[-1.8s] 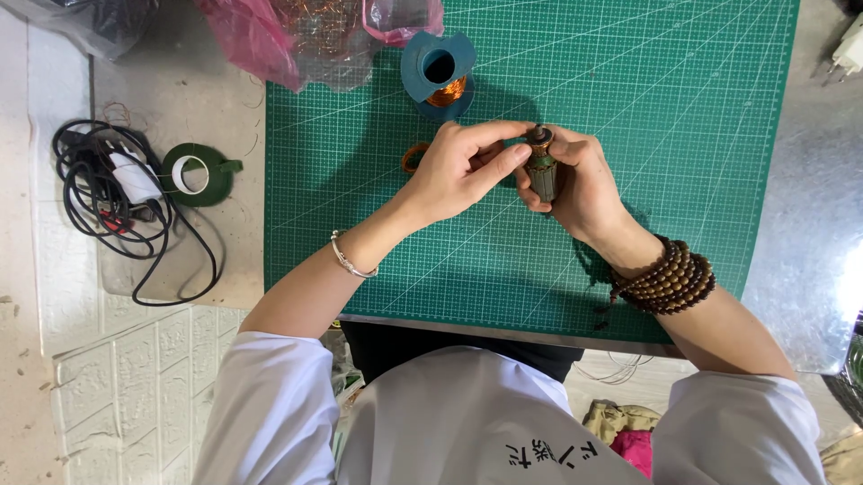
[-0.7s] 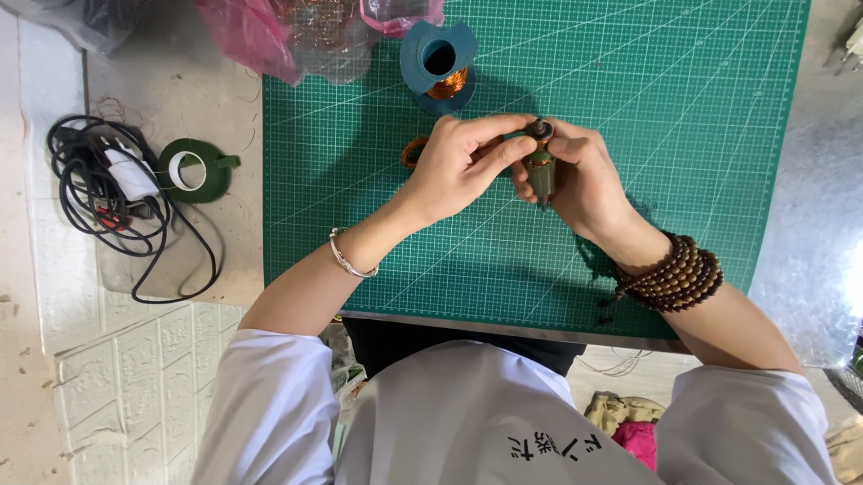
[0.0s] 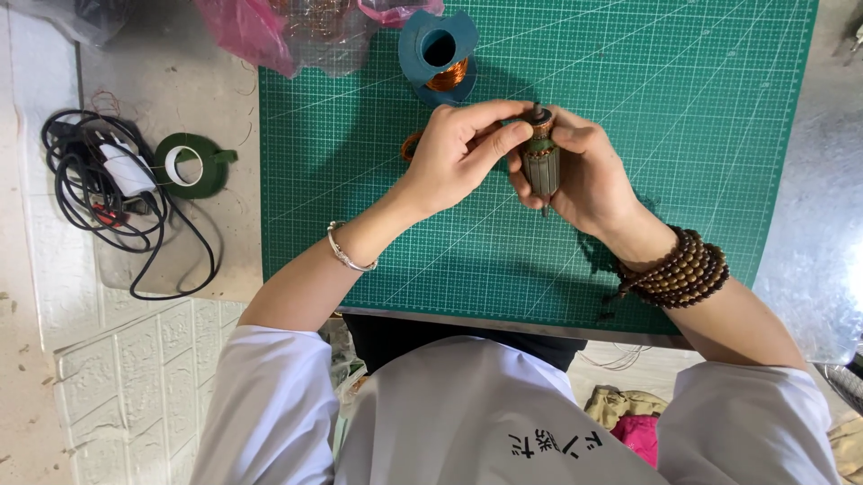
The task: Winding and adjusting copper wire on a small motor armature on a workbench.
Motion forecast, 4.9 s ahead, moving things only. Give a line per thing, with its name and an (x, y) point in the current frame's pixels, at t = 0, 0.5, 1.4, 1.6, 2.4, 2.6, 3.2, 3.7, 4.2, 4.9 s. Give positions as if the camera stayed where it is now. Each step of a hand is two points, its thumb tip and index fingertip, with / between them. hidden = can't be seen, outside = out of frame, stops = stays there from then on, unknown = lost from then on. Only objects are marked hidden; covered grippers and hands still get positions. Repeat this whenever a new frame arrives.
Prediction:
small motor armature: (541, 159) (547, 161) (547, 163) (550, 166) (546, 162) (549, 170) (536, 152) (544, 158) (550, 164) (549, 181)
left hand: (524, 126)/(540, 111) (533, 130)/(546, 114) (534, 139)/(549, 113) (538, 139)/(552, 117) (535, 135)/(547, 116) (541, 141)/(554, 127) (529, 126)/(542, 103) (528, 132)/(546, 109) (534, 139)/(549, 120) (538, 143)/(558, 134)
right hand: (553, 136)/(507, 128) (556, 138)/(521, 143) (562, 140)/(517, 141) (568, 139)/(521, 154) (564, 136)/(510, 134) (573, 135)/(515, 167) (538, 142)/(527, 144) (548, 140)/(528, 149) (555, 146)/(525, 162) (560, 156)/(512, 187)

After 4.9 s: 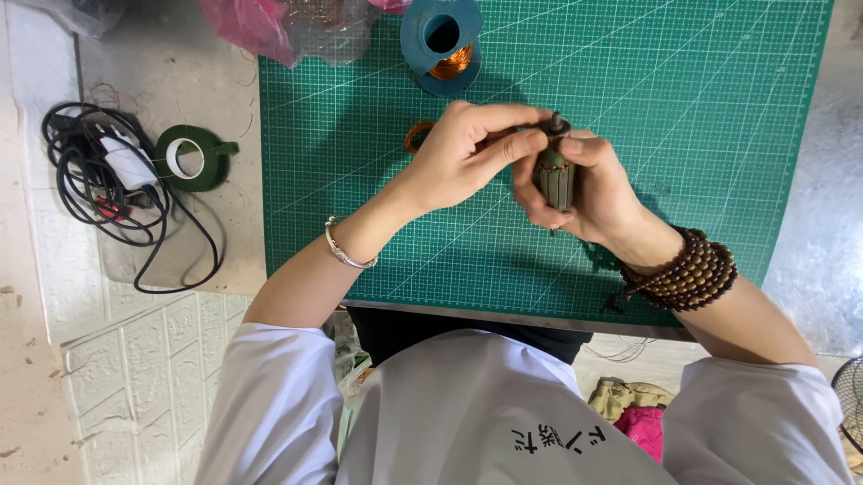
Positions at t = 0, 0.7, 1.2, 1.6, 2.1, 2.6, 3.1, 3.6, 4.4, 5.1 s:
small motor armature: (556, 170) (556, 150) (555, 165) (546, 146) (551, 147) (559, 157) (540, 139) (559, 152) (549, 146) (558, 154)
left hand: (544, 131)/(565, 122) (540, 125)/(553, 103) (545, 134)/(564, 119) (536, 122)/(550, 99) (535, 125)/(555, 100) (541, 131)/(558, 109) (534, 122)/(550, 98) (542, 130)/(554, 107) (541, 123)/(556, 101) (548, 122)/(564, 101)
right hand: (567, 144)/(517, 177) (564, 127)/(528, 137) (581, 134)/(523, 166) (551, 132)/(538, 139) (556, 128)/(539, 142) (565, 133)/(538, 156) (552, 124)/(525, 133) (565, 126)/(540, 150) (560, 124)/(533, 135) (573, 128)/(523, 141)

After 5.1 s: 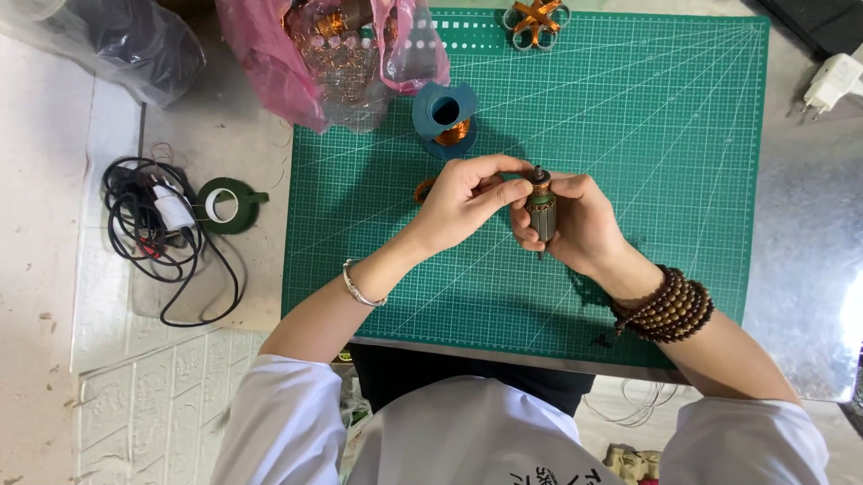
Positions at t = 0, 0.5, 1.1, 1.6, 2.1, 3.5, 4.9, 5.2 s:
small motor armature: (542, 207) (535, 209) (539, 206) (521, 188) (540, 207) (544, 203) (546, 188) (553, 193)
left hand: (532, 181)/(544, 165) (523, 183)/(539, 173) (527, 182)/(536, 164) (522, 172)/(529, 156) (528, 174)/(538, 162) (525, 174)/(542, 168) (522, 178)/(527, 167) (519, 177)/(528, 170)
right hand: (554, 187)/(514, 197) (549, 183)/(503, 203) (549, 190)/(515, 194) (534, 179)/(511, 183) (553, 185)/(511, 202) (559, 177)/(515, 199) (557, 168)/(531, 170) (556, 171)/(534, 175)

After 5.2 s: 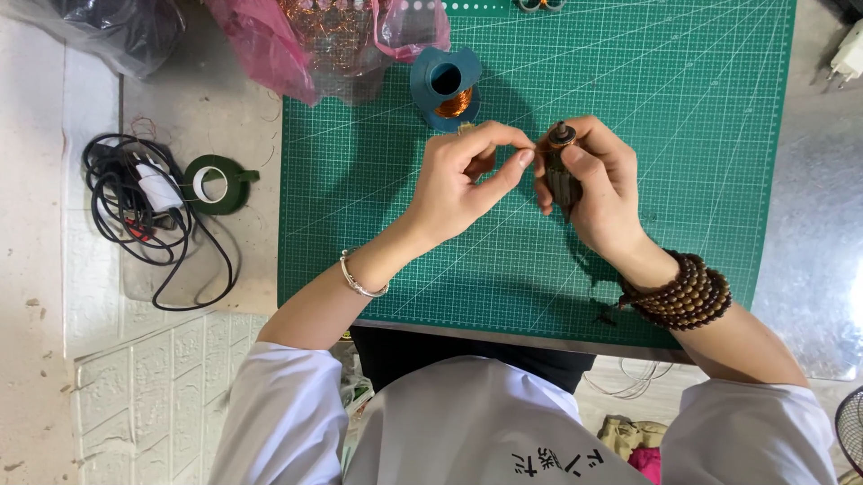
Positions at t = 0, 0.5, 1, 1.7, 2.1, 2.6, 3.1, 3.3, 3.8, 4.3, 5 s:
small motor armature: (562, 170) (545, 161) (536, 166) (537, 174) (549, 171) (613, 155) (706, 135) (745, 129) (853, 122) outside (712, 177)
left hand: (527, 153)/(536, 145) (530, 162)/(534, 156) (524, 164)/(523, 164) (515, 163)/(512, 163) (504, 152)/(500, 154) (486, 145)/(476, 148) (467, 134)/(458, 135) (465, 131)/(460, 132) (455, 129)/(451, 128) (439, 115)/(437, 117) (728, 197)/(691, 166)
right hand: (566, 146)/(542, 150) (549, 150)/(531, 147) (537, 163)/(528, 164) (532, 165)/(526, 167) (549, 155)/(538, 161) (620, 115)/(609, 135) (731, 86)/(722, 102) (786, 76)/(764, 89) outside/(853, 53) outside (719, 131)/(698, 147)

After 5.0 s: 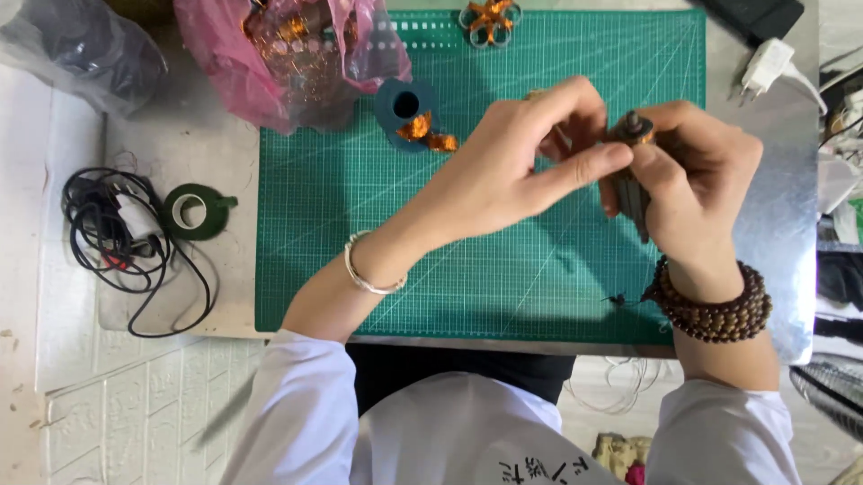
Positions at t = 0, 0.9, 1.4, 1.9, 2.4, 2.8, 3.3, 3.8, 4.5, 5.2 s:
small motor armature: (632, 168) (538, 80) (543, 94) (548, 106) (510, 76) (516, 76) (522, 79) (517, 89) (513, 101) (497, 103)
left hand: (625, 170)/(603, 153) (510, 56)/(497, 78) (515, 58)/(504, 76) (524, 77)/(544, 38) (505, 60)/(517, 19) (492, 46)/(516, 22) (488, 47)/(510, 25) (509, 65)/(516, 44) (507, 67)/(523, 62) (496, 64)/(517, 69)
right hand: (631, 129)/(620, 145) (553, 58)/(534, 37) (557, 73)/(540, 46) (559, 78)/(549, 64) (511, 92)/(503, 67) (513, 84)/(499, 67) (528, 82)/(505, 71) (526, 91)/(506, 92) (528, 91)/(486, 94) (516, 118)/(476, 99)

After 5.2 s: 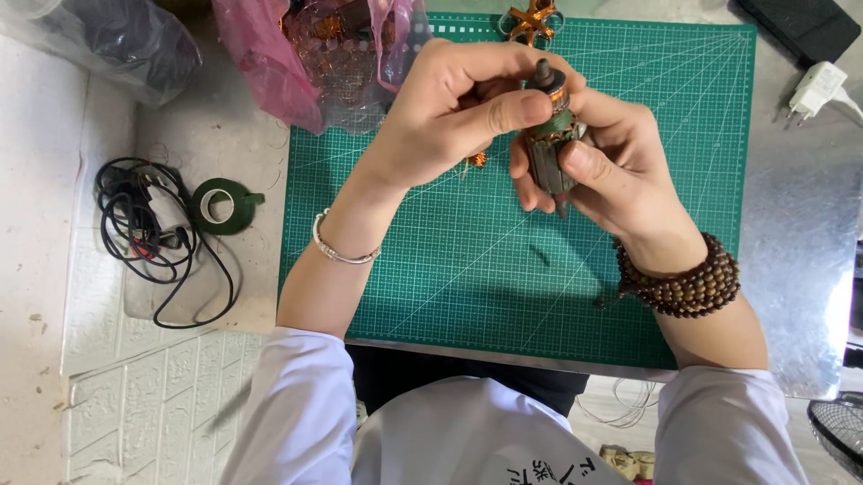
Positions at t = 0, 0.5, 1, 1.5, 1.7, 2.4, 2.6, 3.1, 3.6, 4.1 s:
small motor armature: (550, 135) (560, 126) (557, 108) (557, 140) (559, 157) (564, 148) (554, 117) (571, 125) (579, 135) (581, 163)
left hand: (559, 101)/(575, 102) (566, 107)/(589, 88) (562, 95)/(574, 60) (552, 120)/(576, 88) (549, 131)/(577, 107) (556, 107)/(583, 97) (563, 91)/(578, 77) (574, 103)/(585, 85) (574, 109)/(588, 88) (578, 132)/(596, 110)
right hand: (570, 152)/(524, 125) (560, 157)/(536, 141) (532, 140)/(552, 109) (569, 167)/(523, 143) (580, 182)/(516, 160) (599, 155)/(514, 160) (578, 108)/(515, 123) (587, 105)/(546, 123) (584, 117)/(548, 142) (601, 142)/(535, 170)

